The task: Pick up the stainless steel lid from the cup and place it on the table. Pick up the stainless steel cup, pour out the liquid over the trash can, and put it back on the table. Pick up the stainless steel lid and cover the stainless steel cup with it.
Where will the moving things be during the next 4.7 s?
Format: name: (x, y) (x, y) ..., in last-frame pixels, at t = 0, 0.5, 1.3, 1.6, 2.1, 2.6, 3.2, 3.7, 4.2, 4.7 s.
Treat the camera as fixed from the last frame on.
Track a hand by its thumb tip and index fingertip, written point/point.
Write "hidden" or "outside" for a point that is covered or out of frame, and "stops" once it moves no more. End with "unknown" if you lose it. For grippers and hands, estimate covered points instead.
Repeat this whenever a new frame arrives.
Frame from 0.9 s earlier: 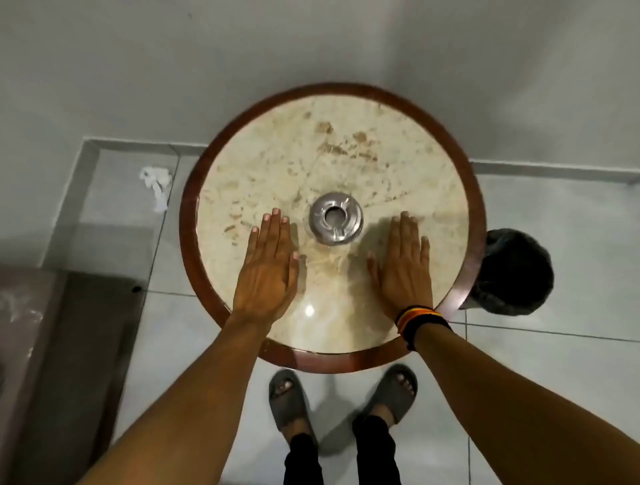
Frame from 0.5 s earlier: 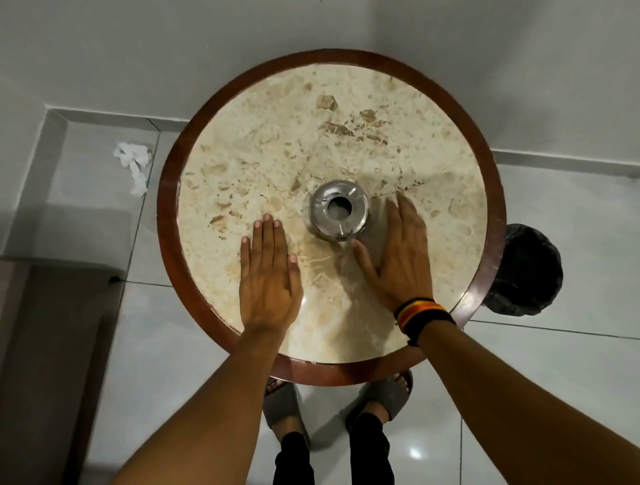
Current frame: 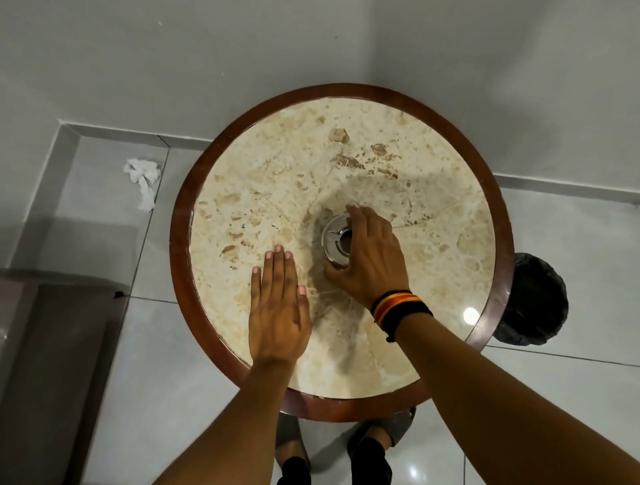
stainless steel lid with center hole: (347, 240) (375, 196) (397, 178) (397, 178) (397, 178) (397, 178) (397, 178) (397, 178) (396, 175) (398, 193)
shallow stainless steel cup: (346, 240) (346, 240) (346, 240) (358, 232) (583, 276) (521, 315) (457, 230) (348, 249) stops
right hand: (326, 263)/(353, 207) (352, 220)/(379, 167) (361, 248)/(365, 225) (370, 272)/(365, 260) (601, 306)/(594, 306) (526, 330)/(520, 326) (479, 271)/(473, 265) (374, 274)/(372, 248) (369, 188)/(410, 145) (366, 193)/(413, 153)

